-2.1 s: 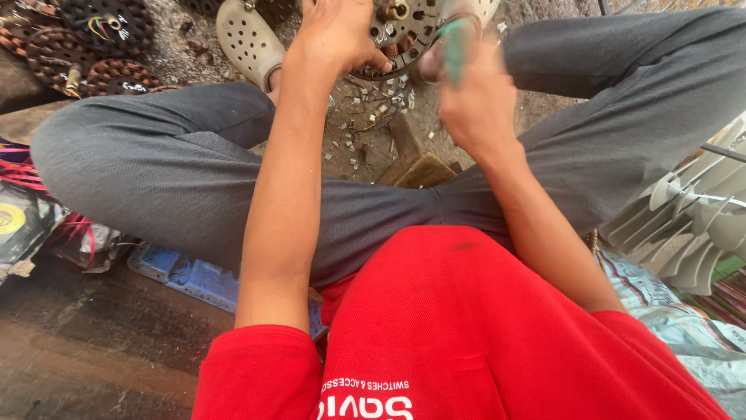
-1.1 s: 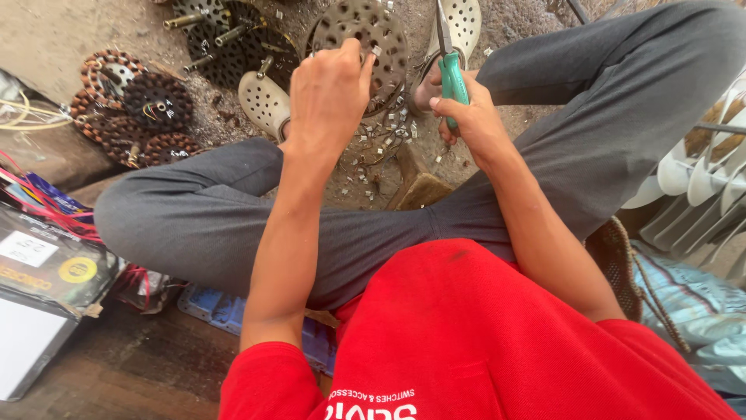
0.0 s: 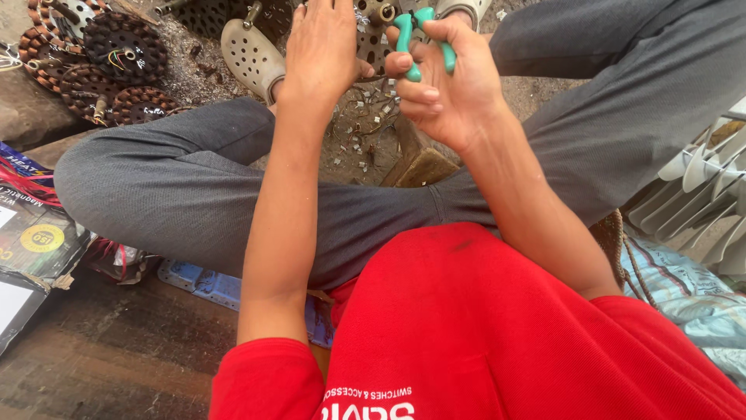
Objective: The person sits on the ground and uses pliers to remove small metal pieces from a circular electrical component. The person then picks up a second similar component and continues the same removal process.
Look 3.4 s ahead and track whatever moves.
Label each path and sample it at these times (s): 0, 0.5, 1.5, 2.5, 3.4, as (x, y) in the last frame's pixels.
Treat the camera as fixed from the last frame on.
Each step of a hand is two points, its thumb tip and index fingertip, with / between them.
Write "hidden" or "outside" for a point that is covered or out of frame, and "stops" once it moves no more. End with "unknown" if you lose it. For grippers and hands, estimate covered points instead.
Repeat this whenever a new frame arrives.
green-handled pliers: (417, 23) (525, 6) (430, 58) stops
round slotted metal stator: (379, 26) (387, 21) (388, 27) (390, 32) (387, 41)
left hand: (367, 68)/outside (367, 63)/outside (366, 62)/(352, 14) (369, 63)/(363, 21) (374, 62)/(367, 28)
right hand: (429, 26)/(396, 38) (501, 20)/outside (426, 103)/(403, 86) (438, 91)/(403, 77) (433, 82)/(402, 86)

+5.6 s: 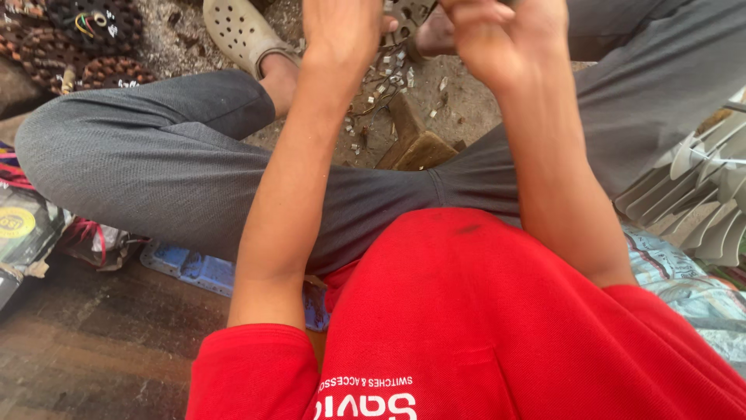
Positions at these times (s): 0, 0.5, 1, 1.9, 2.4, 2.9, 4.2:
green-handled pliers: hidden (556, 23) (459, 15) (422, 26) (507, 3) (433, 43) (463, 9)
round slotted metal stator: (396, 14) (399, 14) (399, 13) (390, 23) outside (396, 7) outside
left hand: (394, 19)/(368, 7) (395, 23)/(370, 1) (394, 26)/(370, 1) (394, 29)/(369, 17) (386, 22)/outside (397, 1)/outside outside

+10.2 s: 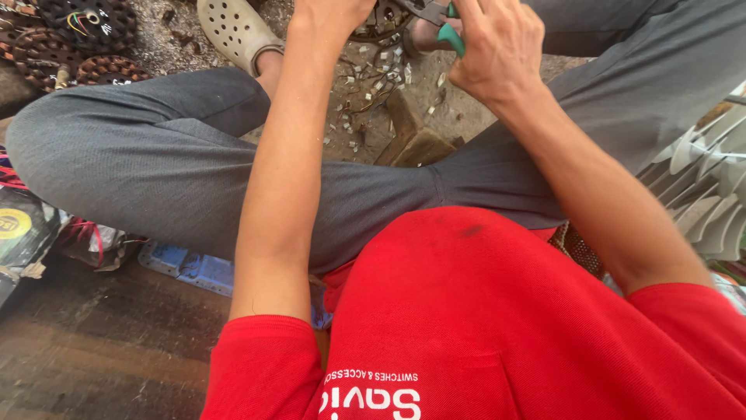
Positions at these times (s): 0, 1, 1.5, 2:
green-handled pliers: (441, 23) (426, 45) (447, 43) outside
right hand: (460, 36)/(456, 8) (426, 79)/(439, 4) (440, 95)/(423, 39) (491, 43)/outside

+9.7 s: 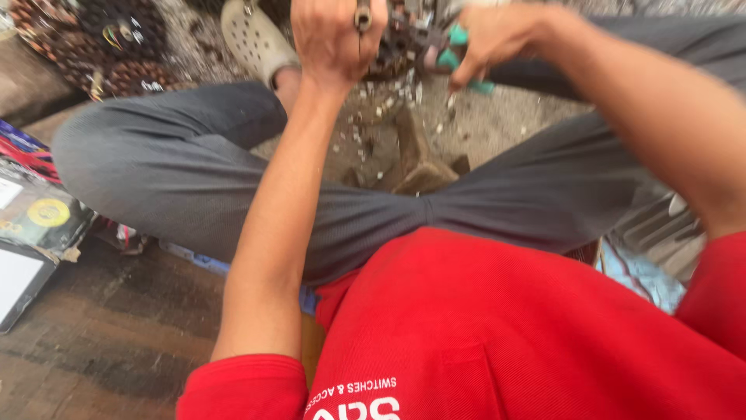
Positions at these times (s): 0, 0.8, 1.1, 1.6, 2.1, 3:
green-handled pliers: (449, 47) (470, 64) (466, 64) (467, 35) (443, 65) (550, 20)
round slotted metal stator: hidden (376, 13) (361, 0) (361, 0) (361, 0) (364, 14)
copper wire bundle: (402, 37) outside outside outside hidden hidden
right hand: (446, 95)/(452, 76) (467, 99)/(456, 108) (457, 111)/(442, 104) (479, 64)/(477, 30) (437, 84)/(425, 76) (494, 71)/(518, 29)

